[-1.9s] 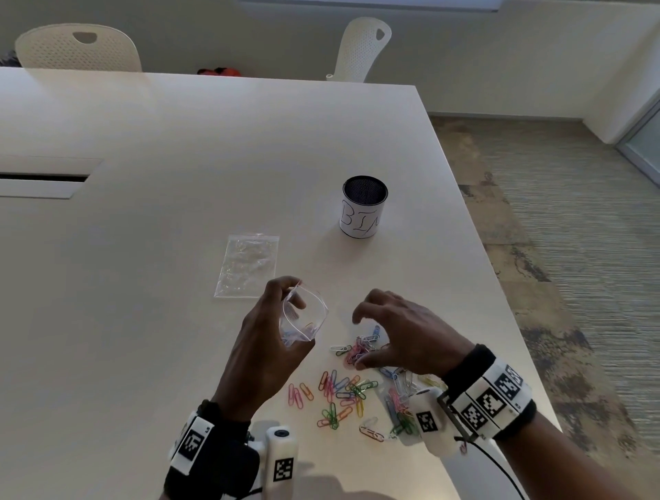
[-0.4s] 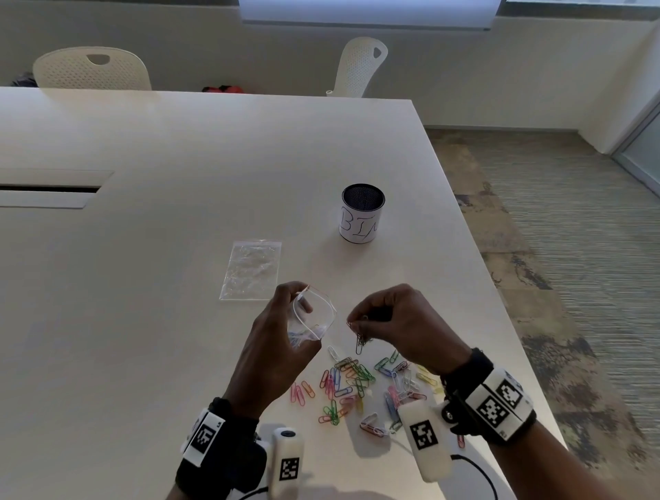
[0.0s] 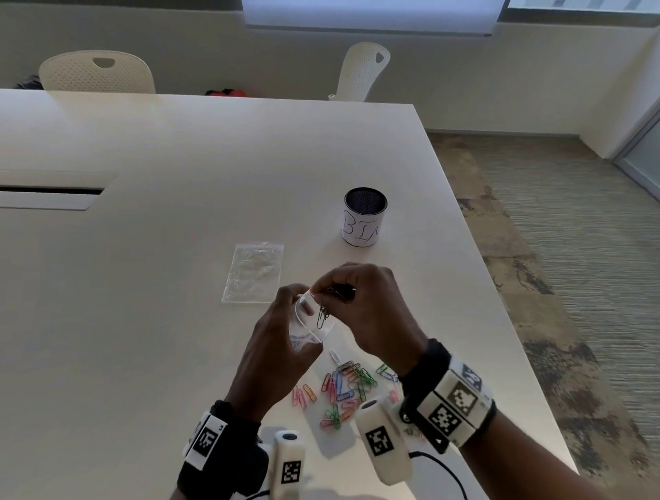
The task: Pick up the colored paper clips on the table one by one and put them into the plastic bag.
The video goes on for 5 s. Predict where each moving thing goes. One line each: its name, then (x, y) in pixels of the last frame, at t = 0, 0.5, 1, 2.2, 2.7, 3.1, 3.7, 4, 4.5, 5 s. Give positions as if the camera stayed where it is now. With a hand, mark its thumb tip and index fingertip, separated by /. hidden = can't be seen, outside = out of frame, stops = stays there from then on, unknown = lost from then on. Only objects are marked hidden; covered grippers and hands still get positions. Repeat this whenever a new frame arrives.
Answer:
clear zip plastic bag: (307, 321) (302, 324) (267, 334) (269, 359) (289, 350) (303, 339) (313, 332) (313, 331) (303, 336) (311, 338)
bunch of orange and green paper clips: hidden hidden hidden (350, 387) (355, 374) (355, 365) (366, 328) (333, 314) (307, 324) hidden
left hand: (324, 339)/(309, 297) (319, 339)/(305, 295) (293, 341)/(278, 297) (274, 381)/(261, 334) (295, 370)/(280, 320) (311, 358)/(298, 309) (321, 352)/(309, 304) (324, 352)/(311, 304) (317, 352)/(306, 306) (334, 355)/(315, 308)
right hand: (319, 298)/(314, 293) (308, 310)/(297, 304) (268, 340)/(263, 323) (337, 388)/(338, 384) (348, 383)/(337, 366) (354, 355)/(351, 354) (369, 326)/(366, 318) (338, 311)/(336, 303) (312, 323)/(303, 311) (316, 316)/(310, 309)

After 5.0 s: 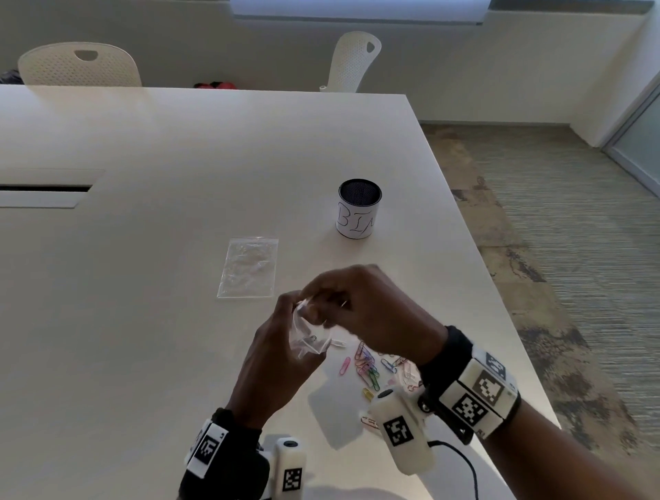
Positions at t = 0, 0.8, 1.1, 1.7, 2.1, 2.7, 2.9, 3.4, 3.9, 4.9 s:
clear zip plastic bag: (308, 331) (310, 327) (308, 326) (326, 328) (331, 323) (335, 326) (332, 329) (337, 325) (347, 330) (345, 329)
bunch of pink and dark paper clips: hidden (363, 361) (359, 364) (379, 360) (372, 356) (373, 314) (339, 319) hidden hidden hidden
bunch of red and yellow paper clips: hidden hidden hidden hidden hidden (434, 363) (434, 363) (434, 363) (434, 361) (405, 356)
left hand: (332, 346)/(312, 300) (329, 346)/(309, 297) (327, 343)/(307, 297) (342, 346)/(325, 298) (348, 343)/(331, 295) (351, 345)/(336, 296) (350, 344)/(337, 296) (353, 344)/(339, 297) (363, 350)/(349, 300) (364, 351)/(347, 299)
right hand: (313, 308)/(307, 302) (360, 341)/(348, 334) (351, 377)/(344, 367) (374, 370)/(365, 354) (374, 348)/(369, 352) (380, 314)/(375, 307) (341, 318)/(334, 310) (391, 317)/(392, 294) (423, 397)/(432, 348) (386, 386)/(392, 338)

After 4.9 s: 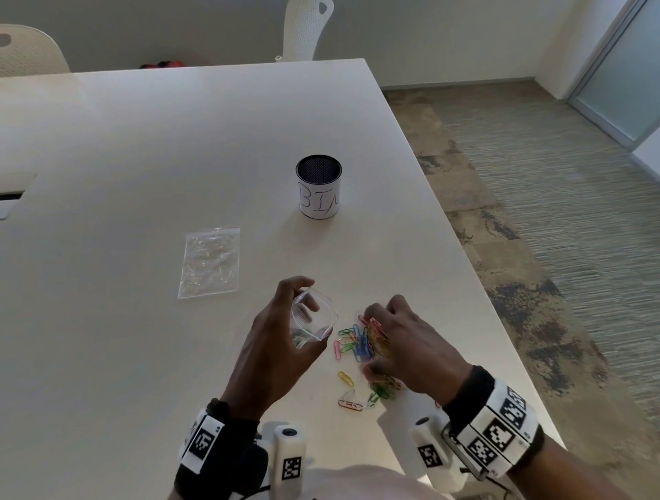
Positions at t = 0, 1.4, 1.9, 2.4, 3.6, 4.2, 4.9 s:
bunch of red and yellow paper clips: (375, 336) (304, 315) hidden hidden hidden hidden hidden
bunch of blue and green paper clips: (359, 343) (359, 343) (359, 343) (359, 343) (355, 331) (307, 288) hidden
right hand: (361, 367)/(364, 318) (310, 317)/(304, 309) (307, 300)/(303, 298) (361, 387)/(353, 317) (358, 328)/(353, 331) (319, 298)/(322, 288) (333, 301)/(328, 293)

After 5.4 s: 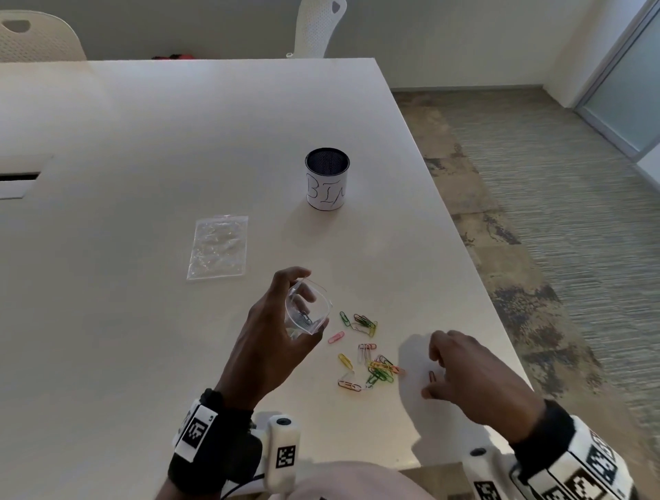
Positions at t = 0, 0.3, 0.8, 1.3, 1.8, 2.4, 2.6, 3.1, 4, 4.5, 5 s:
clear zip plastic bag: (307, 307) (306, 311) (301, 320) (303, 319) (306, 300) (305, 302) (306, 295) (307, 291) (307, 291) (310, 293) (305, 296)
bunch of mixed paper clips: (381, 370) (381, 370) (366, 351) (356, 327) (357, 321) (303, 278) hidden hidden hidden hidden hidden
yellow paper clip: (345, 362) (345, 362) (345, 362) (345, 362) (345, 362) (345, 362) (345, 362) (345, 362) (349, 325) (312, 254) hidden
left hand: (327, 325)/(308, 276) (325, 329)/(307, 280) (322, 339)/(303, 287) (324, 338)/(304, 286) (328, 319)/(306, 267) (327, 312)/(316, 264) (326, 310)/(310, 261) stops
right hand: (418, 389)/(426, 360) (391, 365)/(391, 358) (351, 363)/(367, 324) (354, 334)/(352, 320) (362, 314)/(357, 310) (311, 286)/(299, 289) (318, 276)/(315, 274) (340, 379)/(337, 299) (354, 326)/(354, 324) (320, 265)/(320, 257) (322, 277)/(314, 276)

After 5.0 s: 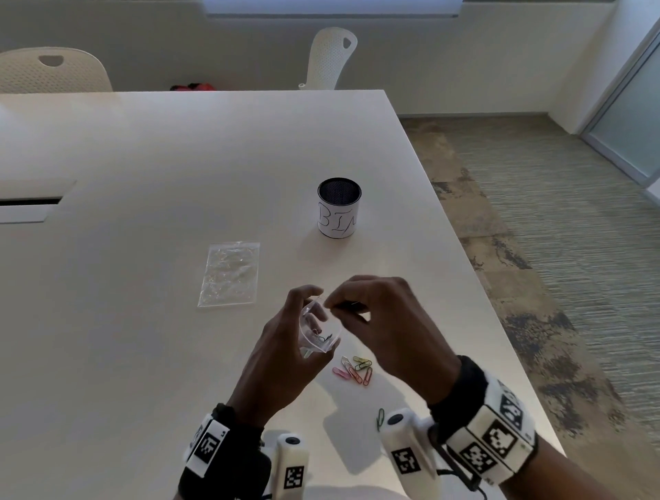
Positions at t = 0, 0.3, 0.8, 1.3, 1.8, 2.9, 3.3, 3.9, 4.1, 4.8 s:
bunch of green and red paper clips: (359, 370) (359, 370) (358, 367) (344, 366) (364, 344) (363, 349) (364, 347) (367, 314) (342, 306) hidden
right hand: (336, 312)/(327, 311) (374, 389)/(362, 334) (361, 379)/(355, 359) (347, 365)/(344, 364) (375, 332)/(373, 334) (371, 350)/(353, 351) (369, 342)/(367, 347) (376, 322)/(375, 320) (354, 309)/(350, 304) (373, 374)/(361, 368)

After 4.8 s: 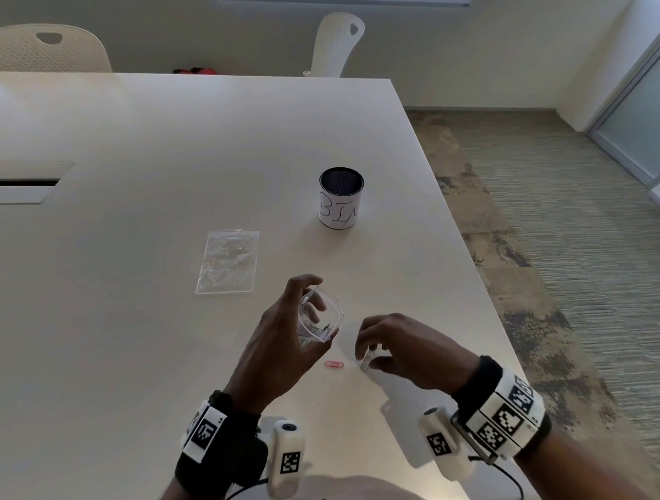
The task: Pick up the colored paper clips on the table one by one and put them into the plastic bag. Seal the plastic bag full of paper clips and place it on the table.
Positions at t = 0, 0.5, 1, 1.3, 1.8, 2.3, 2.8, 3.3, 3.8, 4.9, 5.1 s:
clear zip plastic bag: (320, 315) (319, 315) (316, 315) (310, 318) (307, 316) (308, 314) (306, 316) (291, 317) (302, 331) (323, 349) (324, 351)
white paper clip: (366, 360) (361, 361) (347, 288) (310, 291) hidden hidden hidden hidden hidden hidden hidden
pink paper clip: (334, 364) (334, 364) (334, 364) (334, 364) (331, 364) (339, 337) (350, 304) hidden hidden hidden hidden
left hand: (340, 336)/(319, 284) (337, 335)/(318, 283) (334, 334)/(316, 282) (331, 332)/(313, 284) (328, 334)/(307, 282) (328, 334)/(307, 281) (324, 332)/(305, 283) (325, 333)/(298, 273) (276, 312)/(284, 291) (327, 323)/(322, 304) (329, 324)/(325, 313)
right hand: (369, 366)/(358, 360) (364, 355)/(356, 354) (351, 294)/(351, 290) (323, 300)/(317, 295) (331, 363)/(331, 365) (337, 372)/(335, 372) (355, 308)/(347, 306) (294, 331)/(298, 321) (324, 307)/(320, 311) (350, 321)/(352, 303) (349, 322)/(353, 313)

